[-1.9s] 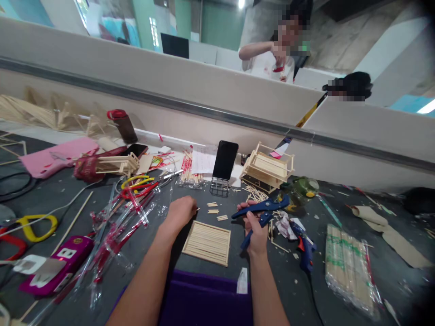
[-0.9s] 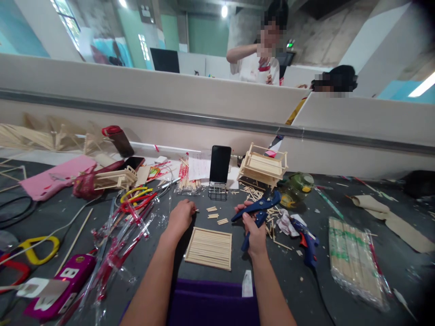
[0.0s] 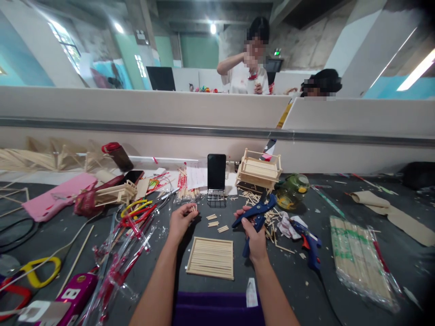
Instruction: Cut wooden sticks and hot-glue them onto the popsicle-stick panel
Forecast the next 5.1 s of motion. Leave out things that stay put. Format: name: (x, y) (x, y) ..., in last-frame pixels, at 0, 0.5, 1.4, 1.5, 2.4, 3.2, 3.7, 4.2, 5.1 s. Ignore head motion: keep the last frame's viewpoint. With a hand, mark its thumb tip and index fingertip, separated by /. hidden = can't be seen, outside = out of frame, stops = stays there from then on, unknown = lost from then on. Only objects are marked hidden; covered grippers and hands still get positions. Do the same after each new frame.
blue hand cutter: (258, 212) (250, 213) (249, 210) (251, 210) (258, 212) (256, 211) (258, 212) (265, 213) (264, 213)
small wooden stick piece: (193, 208) (218, 224) (229, 228) (230, 226) (232, 222) (233, 224) (235, 225) (237, 219) (238, 220)
left hand: (199, 210)/(196, 205) (223, 226)/(220, 206) (232, 231)/(230, 211) (233, 230)/(232, 215) (234, 223)/(233, 222) (233, 224)/(235, 228) (234, 224)/(237, 228) (238, 222)/(238, 222) (239, 223)/(240, 221)
right hand: (244, 219)/(246, 209) (234, 222)/(236, 219) (232, 223)/(236, 219) (234, 221)/(237, 219) (238, 220)/(242, 215) (237, 221)/(241, 216) (239, 220)/(243, 215) (241, 218)/(245, 214) (244, 216)/(247, 214)

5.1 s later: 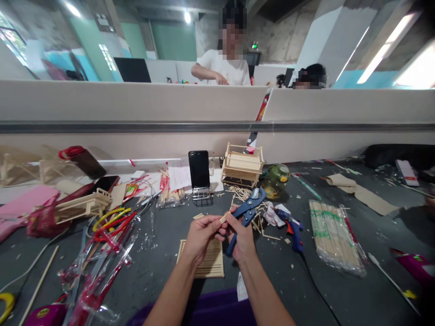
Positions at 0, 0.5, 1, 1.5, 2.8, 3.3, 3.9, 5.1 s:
blue hand cutter: (249, 207) (254, 209) (250, 213) (235, 217) (223, 223) (224, 224) (227, 222) (237, 212)
small wooden stick piece: (224, 218) (224, 218) (223, 219) (211, 214) (214, 225) (214, 225) (219, 216) (218, 208)
left hand: (224, 221)/(225, 219) (220, 219)/(222, 216) (224, 222)/(224, 221) (211, 217)/(212, 217) (215, 220)/(214, 220) (216, 220)/(215, 221) (222, 216)/(220, 216) (222, 211)/(219, 213)
right hand: (228, 214)/(232, 210) (229, 215)/(235, 210) (225, 218)/(230, 214) (235, 229)/(236, 214) (230, 236)/(230, 220) (229, 237)/(230, 223) (229, 234)/(232, 232) (230, 224)/(230, 224)

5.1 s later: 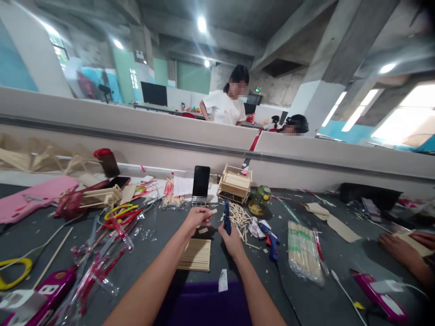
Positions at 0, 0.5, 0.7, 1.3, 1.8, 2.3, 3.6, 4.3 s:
blue hand cutter: (227, 218) (233, 221) (231, 223) (235, 227) (235, 226) (235, 226) (210, 219) (214, 195)
small wooden stick piece: (213, 211) (215, 215) (217, 216) (218, 221) (217, 221) (221, 220) (177, 213) (177, 212)
left hand: (216, 213)/(213, 216) (216, 215)/(215, 219) (216, 217)/(216, 222) (220, 221)/(218, 228) (221, 223)/(217, 228) (221, 222)/(218, 226) (177, 213)/(178, 216) (176, 214)/(178, 216)
right hand: (221, 227)/(221, 228) (227, 234)/(227, 227) (228, 236)/(229, 224) (228, 243)/(227, 232) (226, 246)/(227, 234) (223, 241)/(224, 245) (219, 235)/(231, 229) (219, 206)/(230, 201)

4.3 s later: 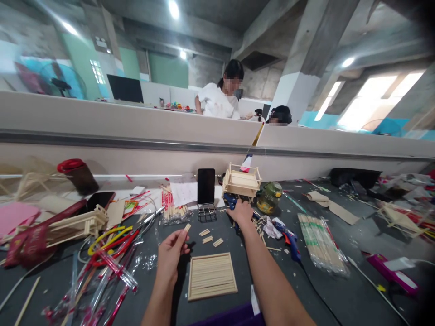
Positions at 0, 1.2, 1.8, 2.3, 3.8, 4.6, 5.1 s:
blue hand cutter: (232, 202) (240, 213) stops
small wooden stick piece: (187, 228) (189, 228) (176, 232) (140, 234) (120, 255) (154, 271) (169, 268)
wooden stick shelf with legs: (242, 180) hidden (226, 214) (201, 224) (168, 229) stops
left hand: (188, 232)/(187, 232) (191, 233)/(189, 233) (185, 234)/(188, 235) (147, 235)/(150, 237) (119, 264)/(124, 258) (157, 281)/(150, 273) unknown

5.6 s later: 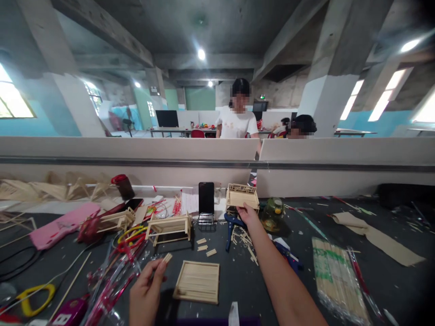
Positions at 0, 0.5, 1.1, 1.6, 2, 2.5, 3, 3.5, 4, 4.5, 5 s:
small wooden stick piece: (167, 258) (187, 265) (222, 305) (210, 250) (208, 254) (208, 257) (210, 258) (209, 258) (211, 257) (207, 257) (206, 261)
left hand: (168, 264)/(167, 260) (186, 270)/(192, 275) (220, 297)/(223, 298) (211, 254)/(213, 252) (210, 259)/(213, 255) (211, 263)/(214, 261) (210, 261)/(210, 258) (208, 260)/(208, 258) (207, 261)/(209, 260) (205, 258)/(206, 259) (205, 260)/(205, 256)

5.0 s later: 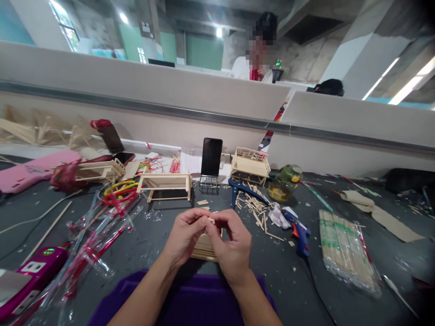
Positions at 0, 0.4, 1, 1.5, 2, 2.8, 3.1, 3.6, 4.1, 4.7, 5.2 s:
small wooden stick piece: (211, 220) (217, 216) (215, 213) (219, 213) (216, 213) (213, 213) (214, 213) (217, 213) (216, 214) stops
left hand: (210, 219)/(210, 215) (213, 220)/(214, 220) (214, 222)/(214, 220) (218, 223)/(220, 220) (215, 220)/(217, 222) (215, 220)/(212, 219) stops
right hand: (211, 224)/(209, 220) (211, 218)/(215, 221) (211, 216)/(214, 214) (216, 213)/(217, 215) (214, 214)/(214, 211) (216, 213)/(216, 208) (215, 216)/(215, 208) (217, 215)/(216, 211) (216, 216)/(215, 209) (215, 220)/(213, 214) (216, 220)/(214, 216)

